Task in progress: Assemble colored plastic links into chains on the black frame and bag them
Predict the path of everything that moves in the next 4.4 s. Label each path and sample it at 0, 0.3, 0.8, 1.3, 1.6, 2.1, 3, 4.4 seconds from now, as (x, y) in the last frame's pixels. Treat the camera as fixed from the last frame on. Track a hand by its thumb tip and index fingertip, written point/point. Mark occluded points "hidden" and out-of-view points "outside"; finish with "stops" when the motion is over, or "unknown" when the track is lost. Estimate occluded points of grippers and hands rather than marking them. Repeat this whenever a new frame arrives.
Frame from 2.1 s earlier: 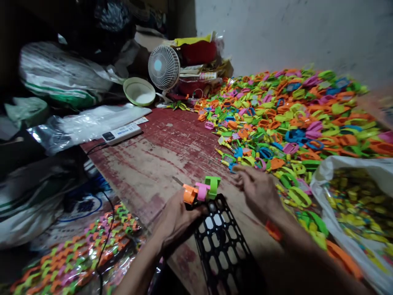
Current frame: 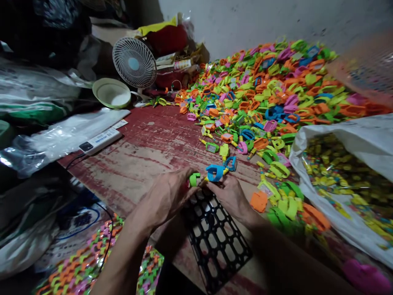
blue plastic link: (213, 164) (205, 180) (203, 177) stops
blue plastic link: (231, 164) (231, 164) (231, 164) (232, 162) (242, 160) (221, 199) (176, 208) (176, 204)
left hand: (198, 186)/(195, 186) (196, 187)/(195, 186) (194, 189)/(194, 180) (200, 189)/(202, 172) (201, 185)/(197, 185) (180, 159)/(181, 143) (182, 214)/(185, 197) unknown

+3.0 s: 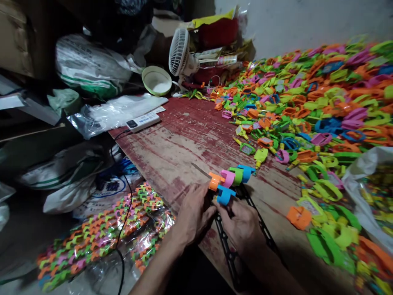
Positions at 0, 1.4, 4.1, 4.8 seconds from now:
black plastic grid frame: (246, 242) hidden (261, 239) (246, 245)
yellow plastic link: hidden (329, 179) (261, 171) (261, 171)
right hand: (220, 200)/(214, 204) (321, 185)/(305, 180) (306, 158)/(308, 165) (236, 207)/(234, 200)

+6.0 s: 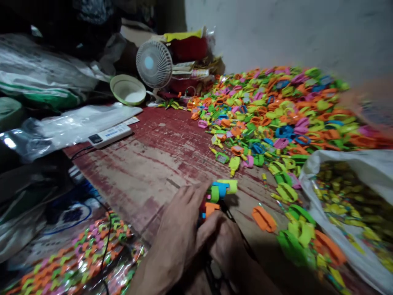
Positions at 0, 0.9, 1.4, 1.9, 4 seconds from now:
black plastic grid frame: (224, 254) (236, 268) (233, 265) (233, 259) (241, 263)
yellow plastic link: (234, 164) (246, 215) (225, 209) (220, 201) (225, 202)
left hand: (219, 211)/(216, 184) (217, 206)/(214, 176) (218, 207)/(216, 186) (228, 204)/(221, 192) (227, 198)/(218, 191)
right hand: (202, 223)/(194, 224) (227, 214)/(224, 213) (218, 212)/(211, 209) (219, 218)/(208, 210) unknown

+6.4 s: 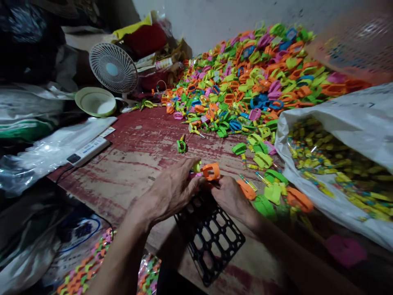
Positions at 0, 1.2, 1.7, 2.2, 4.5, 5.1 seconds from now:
black plastic grid frame: (208, 234) hidden (197, 211) (202, 216) (205, 206) (205, 220)
orange plastic link: (211, 172) (191, 166) stops
yellow plastic link: hidden (187, 127) (193, 131) (238, 206) (164, 203) (164, 203)
green plastic link: (182, 145) (182, 145) (182, 145) (182, 145) (182, 145) (215, 196)
right hand: (208, 184)/(208, 189) (216, 138)/(212, 143) (205, 138)/(207, 140) (215, 213)/(218, 203) (189, 140)/(186, 142) (200, 202)/(201, 199)

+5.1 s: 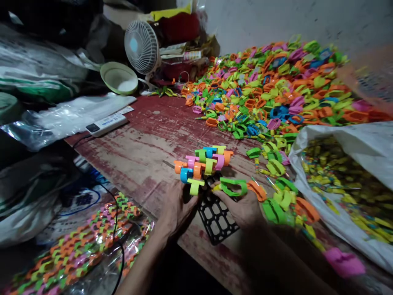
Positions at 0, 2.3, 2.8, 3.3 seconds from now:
green plastic link: (233, 188) (201, 178) stops
orange plastic link: hidden (237, 140) (233, 191) (231, 186)
right hand: (214, 192)/(214, 190) (249, 141)/(244, 139) (248, 189)/(241, 183) (217, 189)/(215, 188)

